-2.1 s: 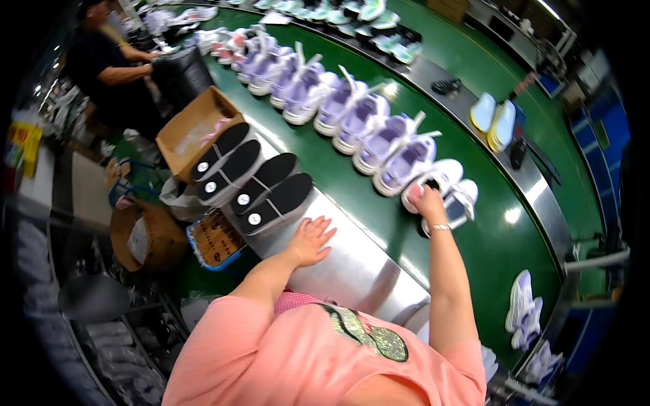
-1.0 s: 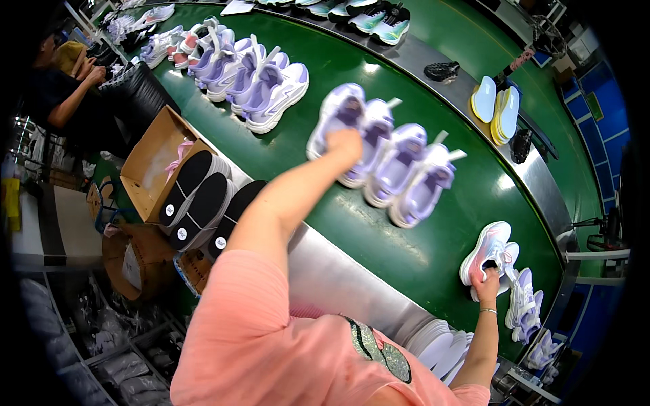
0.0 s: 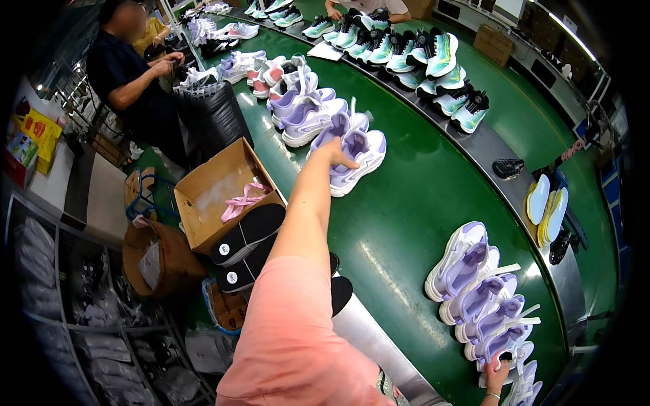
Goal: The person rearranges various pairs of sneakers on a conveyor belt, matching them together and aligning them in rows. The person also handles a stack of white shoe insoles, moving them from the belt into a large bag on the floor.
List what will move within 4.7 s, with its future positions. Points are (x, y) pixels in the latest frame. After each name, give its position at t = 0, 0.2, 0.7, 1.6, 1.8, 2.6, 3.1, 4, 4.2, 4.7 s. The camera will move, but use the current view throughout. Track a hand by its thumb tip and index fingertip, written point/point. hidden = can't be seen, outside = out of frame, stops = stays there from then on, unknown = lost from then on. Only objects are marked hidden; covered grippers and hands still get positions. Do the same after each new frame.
pair of white and pink sneakers: (510, 361) (512, 363) (502, 353) (504, 341) (498, 340) stops
pair of white and lavender sneakers: (348, 154) (356, 159) (415, 219) (381, 190) stops
white and lavender sneaker: (521, 386) (521, 386) (521, 386) (521, 386) (521, 386) (507, 378) (503, 381) (504, 377) (505, 376) (503, 367)
left hand: (355, 169)/(338, 138) (355, 175)/(345, 148) (415, 222)/(407, 214) (359, 310)/(367, 297) (355, 308)/(362, 295) (357, 317)/(365, 304) (356, 315)/(363, 300) unknown
right hand: (489, 366)/(499, 362) (490, 367)/(498, 364) (476, 365)/(488, 360) (484, 356)/(493, 351) (508, 376)/(518, 374) (487, 399)/(496, 392) (505, 389)/(493, 393) (485, 398)/(495, 392) (496, 396)/(505, 394) (487, 388)/(487, 385)

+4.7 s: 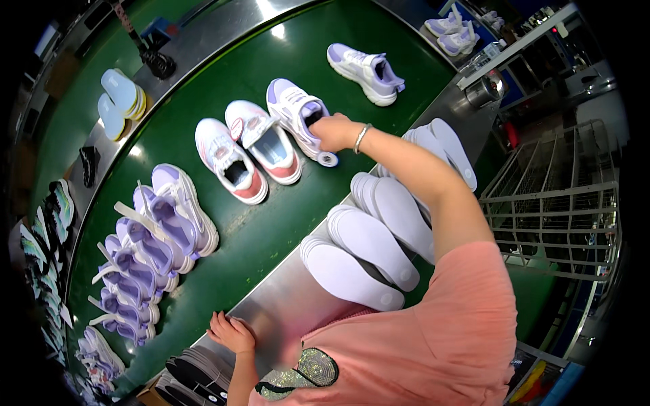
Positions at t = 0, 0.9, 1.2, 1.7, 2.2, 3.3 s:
white and lavender sneaker: (365, 73) (357, 89) (359, 88) (366, 88) (357, 90) (364, 194)
left hand: (233, 320)/(220, 313) (236, 318)/(223, 312) (237, 317)/(224, 311) (238, 314)/(225, 310) (244, 310)/(230, 304) outside
right hand: (325, 143)/(322, 142) (396, 120)/(394, 117) (381, 117)/(382, 112) (380, 116)/(376, 115) (383, 112)/(379, 104) (282, 309)/(270, 304)

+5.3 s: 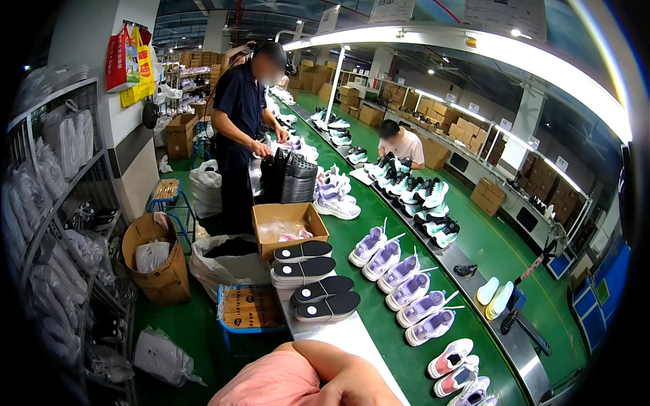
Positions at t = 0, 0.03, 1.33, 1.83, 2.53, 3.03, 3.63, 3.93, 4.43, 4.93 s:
right hand: (356, 385)/(363, 377) (356, 385)/(363, 377) (358, 389)/(365, 380) (359, 391)/(366, 383) (362, 398)/(370, 390) (362, 399)/(369, 392) (366, 401)/(373, 394) (367, 400)/(373, 394) (372, 404)/(377, 397) (373, 400)/(375, 393)

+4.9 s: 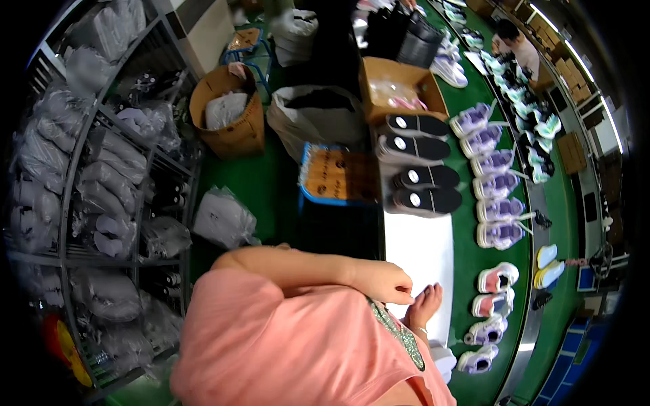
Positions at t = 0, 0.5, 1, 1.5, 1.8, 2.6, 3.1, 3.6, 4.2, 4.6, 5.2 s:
left hand: (409, 302)/(400, 300) (232, 203)/(234, 204) (230, 136)/(231, 140) (268, 77)/(268, 81) (277, 73)/(278, 77) (287, 62)/(287, 66) (283, 41)/(283, 46) (254, 16)/(255, 17) (241, 0)/(245, 4) outside/(263, 4) outside
right hand: (424, 295)/(429, 288) (338, 261)/(345, 250) (297, 182)/(302, 180) (324, 147)/(325, 149) (328, 173)/(328, 180) (341, 130)/(341, 133) (326, 96)/(326, 98) (314, 68)/(313, 70) (297, 35)/(296, 41) outside/(296, 1) outside

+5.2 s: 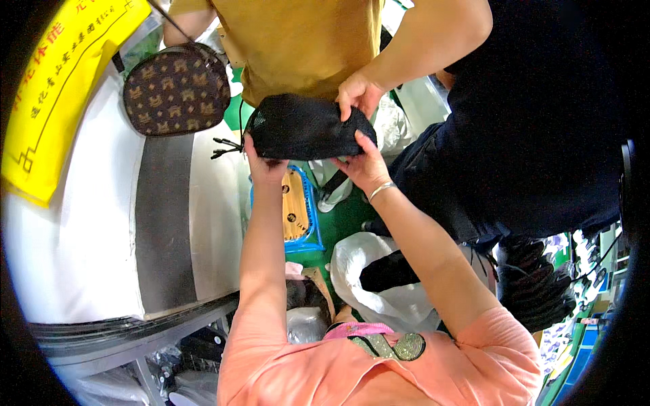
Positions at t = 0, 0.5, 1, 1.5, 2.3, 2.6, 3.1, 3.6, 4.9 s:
black waist bag: (310, 128) (328, 114) (337, 117) (346, 122) (355, 124) (356, 124) (354, 123) (352, 128) (328, 129)
left hand: (247, 136)/(265, 124) (266, 120)/(281, 114) (275, 121)/(290, 119) (280, 124)/(300, 117) (287, 124)/(308, 118) (289, 126)/(310, 117) (285, 126)/(305, 120) (283, 131)/(301, 124) (258, 134)/(280, 124)
right hand: (358, 134)/(349, 129) (381, 124)/(372, 121) (391, 126)/(380, 123) (404, 131)/(392, 126) (413, 135)/(399, 132) (414, 135)/(400, 131) (414, 133)/(400, 130) (417, 140)/(400, 135) (390, 136)/(376, 134)

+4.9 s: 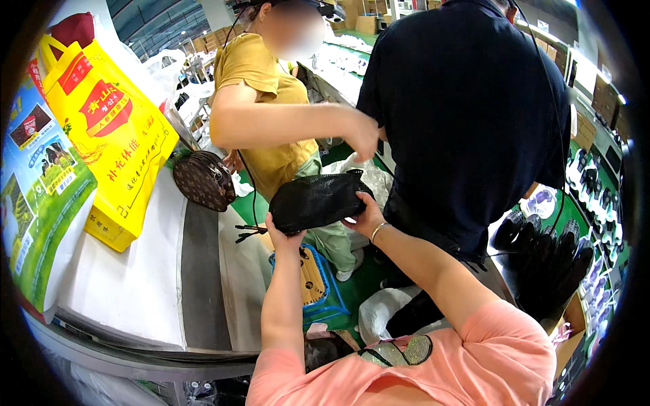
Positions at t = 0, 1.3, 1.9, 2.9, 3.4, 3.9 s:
black waist bag: (317, 202) (317, 200) (326, 209) (312, 191) (314, 190) (292, 186)
left hand: (267, 213)/(282, 205) (275, 216)/(286, 210) (281, 226)/(293, 218) (271, 198)/(279, 185) (275, 194)/(284, 178) (290, 192)/(303, 183)
right hand: (359, 192)/(351, 195) (355, 188)/(351, 190) (363, 200)/(359, 200) (352, 176)/(352, 175) (354, 176)/(353, 177) (347, 186)/(348, 188)

